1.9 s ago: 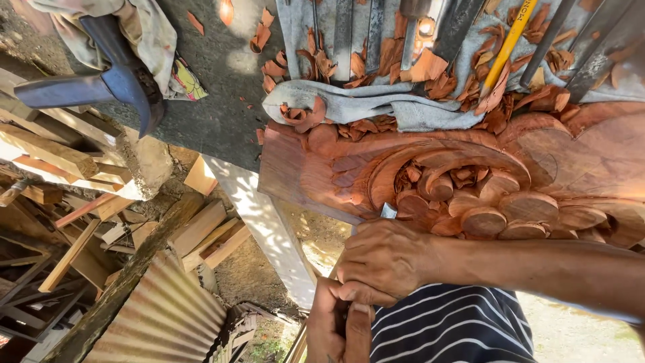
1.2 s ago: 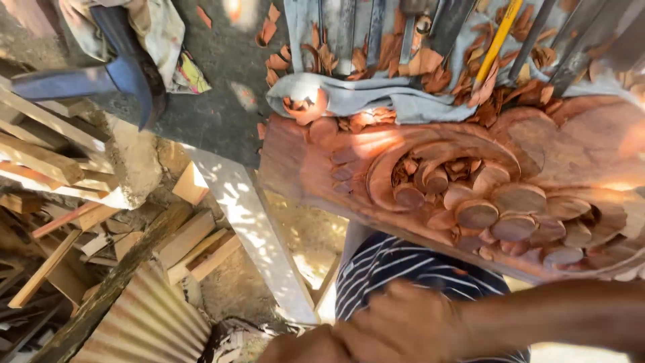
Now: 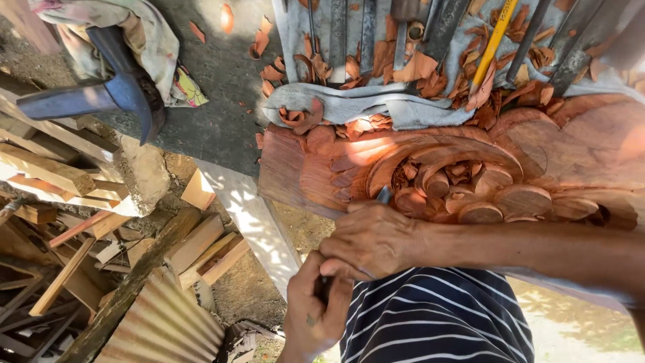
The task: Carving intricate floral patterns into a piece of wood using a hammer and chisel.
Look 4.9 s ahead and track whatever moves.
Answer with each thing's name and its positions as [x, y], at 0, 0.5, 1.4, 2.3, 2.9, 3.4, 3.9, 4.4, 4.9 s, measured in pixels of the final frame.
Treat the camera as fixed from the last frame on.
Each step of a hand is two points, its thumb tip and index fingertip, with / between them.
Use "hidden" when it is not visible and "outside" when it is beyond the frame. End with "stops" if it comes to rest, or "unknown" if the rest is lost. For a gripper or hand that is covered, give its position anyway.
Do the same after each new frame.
wooden-handled carving chisel: [348, 250] [350, 259] [359, 265] [364, 257] [351, 253] [354, 269] [357, 273] [353, 249] [350, 258]
left hand: [344, 271]/[347, 268] [345, 282]/[348, 285] [362, 296]/[364, 284] [354, 283]/[356, 280] [348, 288]/[347, 289] [352, 295]/[356, 288] [354, 297]/[358, 295] [341, 271]/[337, 273] [348, 285]/[350, 280]
right hand: [330, 269]/[346, 252] [339, 290]/[352, 263] [359, 319]/[359, 275] [362, 313]/[360, 266] [350, 302]/[346, 263] [370, 325]/[353, 272] [364, 323]/[358, 276] [345, 291]/[351, 256] [353, 305]/[352, 267]

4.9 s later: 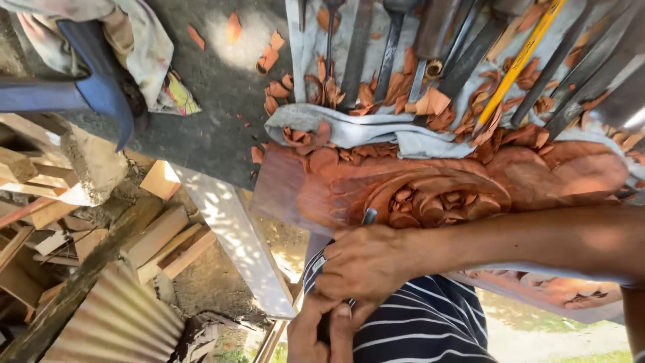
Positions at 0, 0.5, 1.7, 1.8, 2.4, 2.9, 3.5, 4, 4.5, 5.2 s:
wooden-handled carving chisel: [341, 279] [339, 269] [332, 251] [334, 246] [338, 254] [345, 234] [345, 225] [332, 269] [336, 256] [338, 264]
left hand: [340, 307]/[341, 302] [333, 293]/[333, 293] [327, 272]/[322, 275] [326, 269]/[320, 272] [331, 275]/[330, 275] [330, 255]/[326, 257] [327, 238]/[325, 237] [329, 296]/[331, 293] [328, 280]/[329, 281] [333, 293]/[336, 293]
right hand: [344, 326]/[343, 289] [340, 322]/[344, 274] [327, 301]/[331, 255] [327, 296]/[329, 250] [333, 307]/[335, 260] [323, 284]/[339, 237] [316, 252]/[336, 220] [348, 326]/[338, 276] [340, 308]/[336, 265] [347, 323]/[341, 273]

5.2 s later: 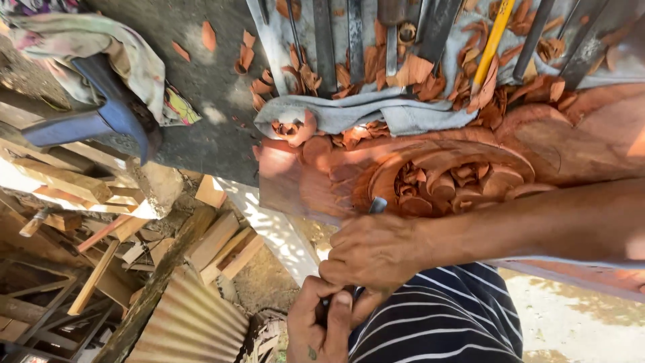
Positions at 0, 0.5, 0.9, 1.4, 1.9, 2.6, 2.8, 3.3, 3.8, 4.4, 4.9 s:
wooden-handled carving chisel: [345, 267] [351, 246] [352, 275] [353, 277] [357, 255] [354, 265] [350, 273] [325, 274] outside outside outside
left hand: [340, 297]/[344, 296] [341, 275]/[341, 276] [348, 305]/[349, 306] [351, 305]/[352, 306] [349, 285]/[347, 286] [350, 293]/[349, 294] [346, 299]/[347, 300] [327, 281]/[328, 281] [415, 266]/[415, 213] [420, 333]/[412, 285] [441, 300]/[426, 245]
right hand: [358, 326]/[347, 277] [348, 298]/[348, 259] [374, 339]/[354, 288] [369, 326]/[356, 288] [356, 303]/[356, 271] [358, 316]/[354, 278] [355, 317]/[355, 281] [342, 309]/[348, 267] outside/[438, 351] outside outside

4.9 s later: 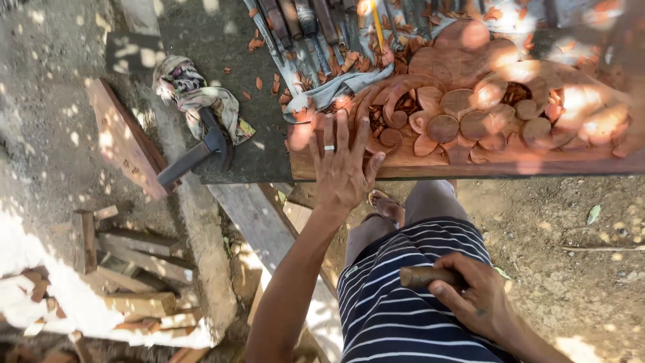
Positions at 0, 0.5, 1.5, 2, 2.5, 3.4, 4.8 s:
wooden-handled carving chisel: [445, 278] [417, 180] [403, 187] [348, 156] [336, 153] [328, 152] [414, 217]
left hand: [383, 152]/[363, 119] [384, 142]/[366, 117] [389, 139]/[363, 113] [341, 175]/[339, 180] [330, 165]/[330, 163] [322, 164]/[320, 166] [370, 141]/[361, 117]
right hand: [435, 281]/[440, 268] [408, 197]/[412, 174] [396, 209]/[397, 190] [350, 192]/[344, 174] [345, 181]/[334, 156] [329, 176]/[328, 151] [397, 235]/[408, 214]

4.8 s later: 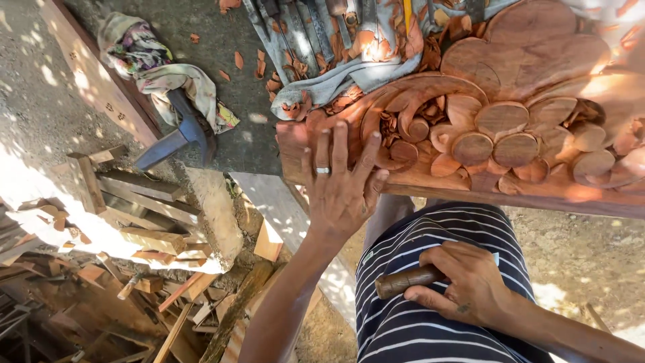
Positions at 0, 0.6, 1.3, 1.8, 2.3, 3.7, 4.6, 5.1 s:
wooden-handled carving chisel: [431, 273] [429, 274] [420, 243] [404, 239] [354, 217] [343, 178] stops
left hand: [384, 169]/[374, 132] [383, 171]/[368, 135] [381, 175]/[346, 132] [391, 180]/[361, 132] [329, 239]/[327, 225] [326, 205]/[332, 203] [326, 197]/[331, 198] [324, 202]/[327, 205]
right hand: [408, 297]/[425, 265] [407, 298]/[425, 268] [399, 261]/[409, 226] [383, 268]/[404, 233] [339, 262]/[346, 218] [316, 188]/[331, 187] [316, 183]/[329, 179] [315, 195]/[332, 187]

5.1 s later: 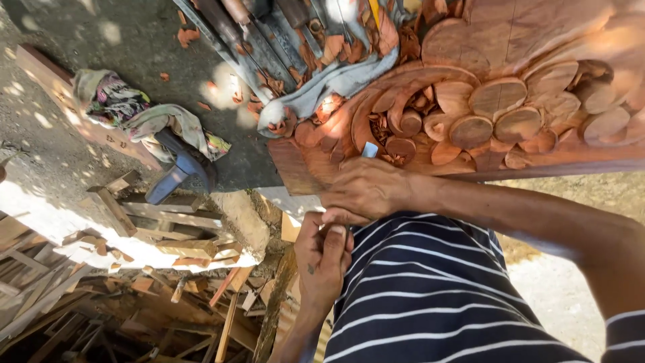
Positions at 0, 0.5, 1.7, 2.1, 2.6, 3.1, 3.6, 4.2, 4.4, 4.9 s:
wooden-handled carving chisel: [346, 198] [347, 199] [464, 321] outside [550, 358] [581, 316] [492, 286] [420, 183] [337, 3] outside
left hand: [338, 226]/[341, 228] [338, 227]/[341, 229] [364, 202]/[361, 160] [409, 284]/[406, 262] [417, 242]/[407, 203] [374, 272]/[349, 245] [248, 230]/[245, 222] [250, 206]/[250, 197] [237, 208]/[237, 199] [162, 179]/[101, 158]
right hand: [327, 223]/[342, 208] [327, 221]/[340, 209] [487, 289]/[469, 281] [496, 333]/[473, 312] [583, 319]/[547, 301] [620, 276]/[595, 259] [495, 272]/[498, 232] [418, 176]/[426, 136] [357, 25]/outside outside

